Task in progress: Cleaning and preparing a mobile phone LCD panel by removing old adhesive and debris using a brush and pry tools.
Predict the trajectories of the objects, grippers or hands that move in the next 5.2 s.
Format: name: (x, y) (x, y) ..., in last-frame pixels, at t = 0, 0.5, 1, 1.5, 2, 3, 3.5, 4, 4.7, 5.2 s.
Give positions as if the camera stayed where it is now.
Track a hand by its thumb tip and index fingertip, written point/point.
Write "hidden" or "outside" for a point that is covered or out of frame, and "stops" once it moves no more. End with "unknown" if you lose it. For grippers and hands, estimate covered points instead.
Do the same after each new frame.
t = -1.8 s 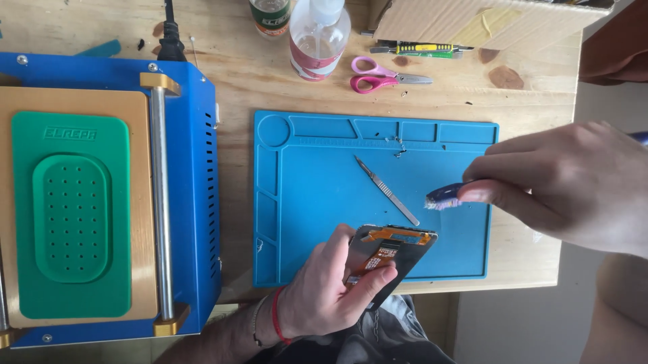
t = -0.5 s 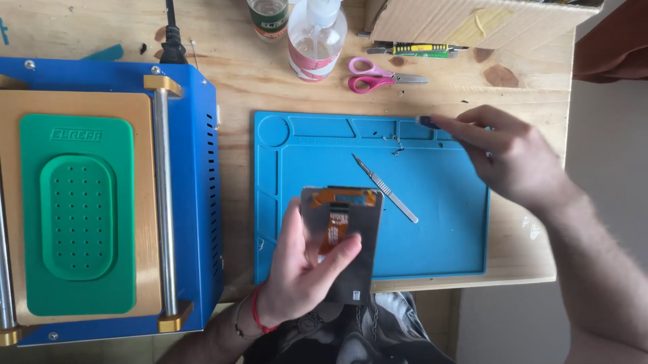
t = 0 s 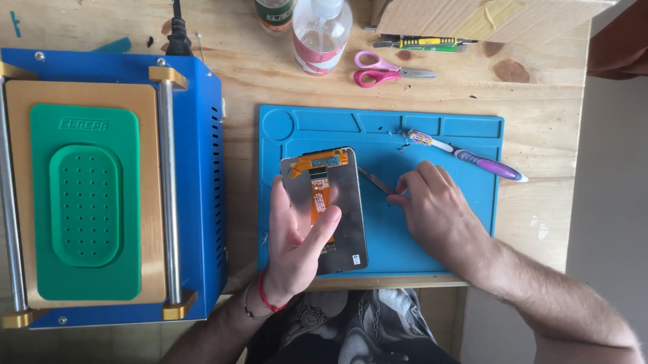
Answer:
phone LCD panel with orange flex cable: (325, 211) (324, 202) (324, 202) (353, 215) (368, 222) (369, 222) (369, 221) stops
metal scalpel: (389, 191) (396, 191) (408, 207) (594, 149) (473, 112) (475, 110) (475, 109) (466, 112) (464, 113) (443, 136)
left hand: (336, 209)/(316, 170) (338, 207)/(307, 158) (338, 207)/(306, 156) (353, 188)/(358, 165) (381, 194)/(373, 166) (383, 195)/(374, 156) (384, 195)/(375, 158) (383, 194)/(374, 159) (381, 191)/(373, 158) (376, 187)/(367, 153)
right hand: (391, 201)/(403, 192) (399, 202)/(407, 199) (408, 204)/(410, 204) (629, 152)/outside (465, 126)/(482, 107) (459, 132)/(476, 109) (456, 133)/(475, 111) (447, 135)/(463, 116) (445, 136)/(463, 118) (426, 162)/(438, 139)

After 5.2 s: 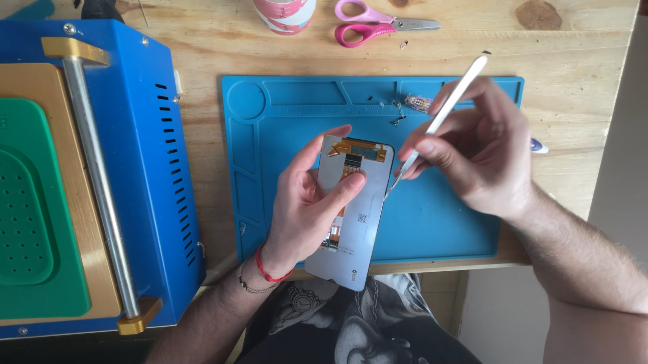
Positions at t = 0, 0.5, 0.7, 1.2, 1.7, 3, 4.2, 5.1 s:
phone LCD panel with orange flex cable: (349, 211) (349, 213) (348, 211) (348, 212) (351, 211) (348, 203) (327, 186) (325, 173)
metal scalpel: (435, 125) (426, 134) (415, 157) (415, 154) (441, 118) (466, 133) (411, 178) (422, 183)
left hand: (362, 175)/(352, 133) (362, 177)/(354, 132) (360, 176)/(351, 130) (359, 174)/(349, 129) (365, 177)/(355, 137) (352, 167)/(340, 120) (326, 147)/(309, 106) (354, 206)/(362, 168)
right hand: (421, 146)/(438, 116) (416, 155)/(429, 122) (403, 178)/(416, 151) (405, 177)/(416, 148) (420, 137)/(444, 109) (449, 155)/(467, 122) (381, 225)/(396, 198) (402, 217)/(403, 213)

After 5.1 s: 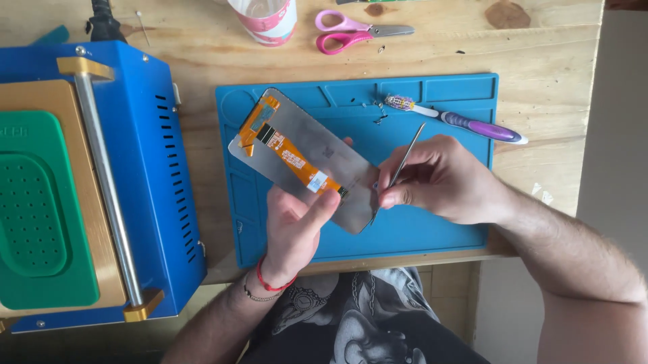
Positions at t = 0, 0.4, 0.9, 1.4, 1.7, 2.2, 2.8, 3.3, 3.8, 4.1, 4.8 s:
phone LCD panel with orange flex cable: (307, 162) (291, 163) (287, 158) stops
metal scalpel: (400, 169) (455, 92) (463, 141) (457, 115) (464, 119) (461, 123) (443, 117) (443, 114) (443, 116) (442, 118) (438, 120)
left hand: (334, 191)/(342, 157) (352, 199)/(301, 131) (356, 184)/(342, 175) (353, 182)/(343, 172) (359, 186)/(347, 176) (358, 184)/(345, 172) (353, 175)/(345, 168) (353, 174)/(344, 165) (351, 172)/(344, 166) (349, 170)/(339, 168) (352, 171)/(338, 171)
right hand: (383, 202)/(384, 199) (427, 135)/(446, 92) (408, 149)/(389, 145) (402, 161)/(408, 148) (395, 164)/(404, 150) (393, 169)/(405, 156) (386, 163)/(399, 150) (382, 160)/(397, 146) (383, 158)/(397, 146) (381, 163)/(396, 150) (379, 163)/(392, 154)

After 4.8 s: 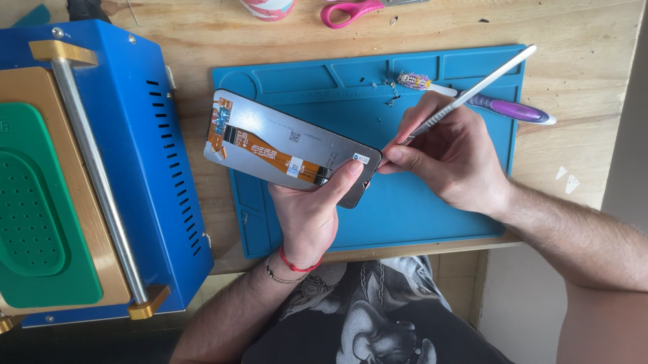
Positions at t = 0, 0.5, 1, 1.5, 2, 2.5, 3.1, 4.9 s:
phone LCD panel with orange flex cable: (291, 148) (291, 152) (288, 154) (287, 154) (288, 151) (289, 149) (289, 147) (362, 225)
metal scalpel: (456, 104) (468, 103) (466, 108) (469, 110) (464, 116) (464, 120) (455, 126) (461, 98)
left hand: (360, 162)/(344, 163) (362, 151)/(342, 146) (358, 151)/(339, 144) (358, 150)/(342, 147) (356, 149)/(341, 150) (358, 149)/(338, 146) (355, 150)/(329, 137) (345, 214)/(378, 183)
right hand: (389, 153)/(404, 143) (399, 133)/(414, 125) (396, 135)/(411, 128) (394, 136)/(414, 129) (387, 148)/(404, 139) (390, 149)/(408, 140) (381, 165)/(395, 153) (419, 166)/(421, 158)

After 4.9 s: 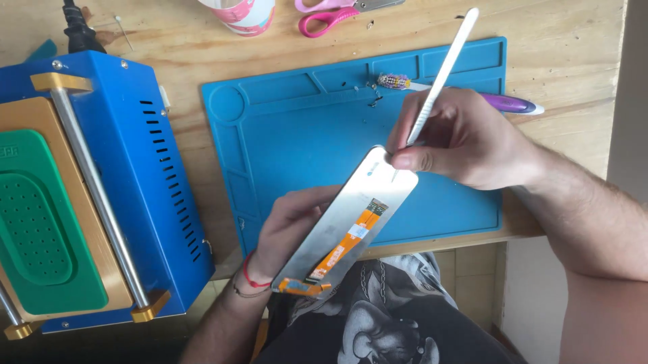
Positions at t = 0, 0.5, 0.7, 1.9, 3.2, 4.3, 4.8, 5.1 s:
phone LCD panel with orange flex cable: (346, 224) (346, 200) (333, 195) (331, 197) (328, 196) (328, 198) (327, 197) (332, 199)
metal scalpel: (431, 96) (468, 99) (378, 134) (445, 96) (439, 96) (434, 99) (443, 74) (432, 79)
left hand: (329, 215)/(361, 184) (358, 191)/(339, 180) (345, 180)/(328, 164) (341, 168)/(327, 156) (340, 168)/(325, 159) (340, 170)/(327, 156) (340, 168)/(324, 162) (348, 173)/(329, 169)
right hand: (397, 164)/(399, 157) (391, 105)/(399, 92) (359, 108)/(352, 102) (370, 129)/(382, 128) (368, 138)/(384, 129) (368, 149)/(380, 137) (391, 127)/(393, 119) (391, 132)/(413, 100)

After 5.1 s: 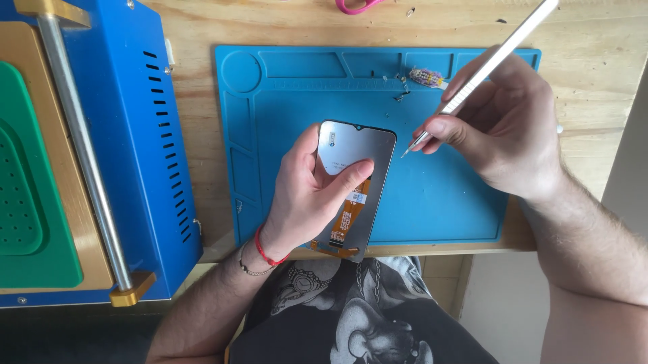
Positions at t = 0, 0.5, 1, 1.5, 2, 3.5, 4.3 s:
phone LCD panel with orange flex cable: (348, 190) (349, 192) (347, 190) (346, 190) (340, 185) (317, 164) (307, 158)
metal scalpel: (480, 76) (466, 80) (437, 114) (405, 161) (408, 179) (427, 151) (432, 155)
left hand: (371, 165)/(349, 158) (373, 167)/(353, 157) (370, 164)/(351, 152) (363, 159)/(348, 147) (353, 151)/(344, 136) (319, 133)/(303, 125) (306, 127)/(288, 123)
right hand: (424, 127)/(453, 96) (413, 130)/(434, 114) (396, 164)/(413, 143) (379, 204)/(391, 187) (374, 225)/(389, 212) (379, 208)/(384, 190) (378, 197)/(387, 187)

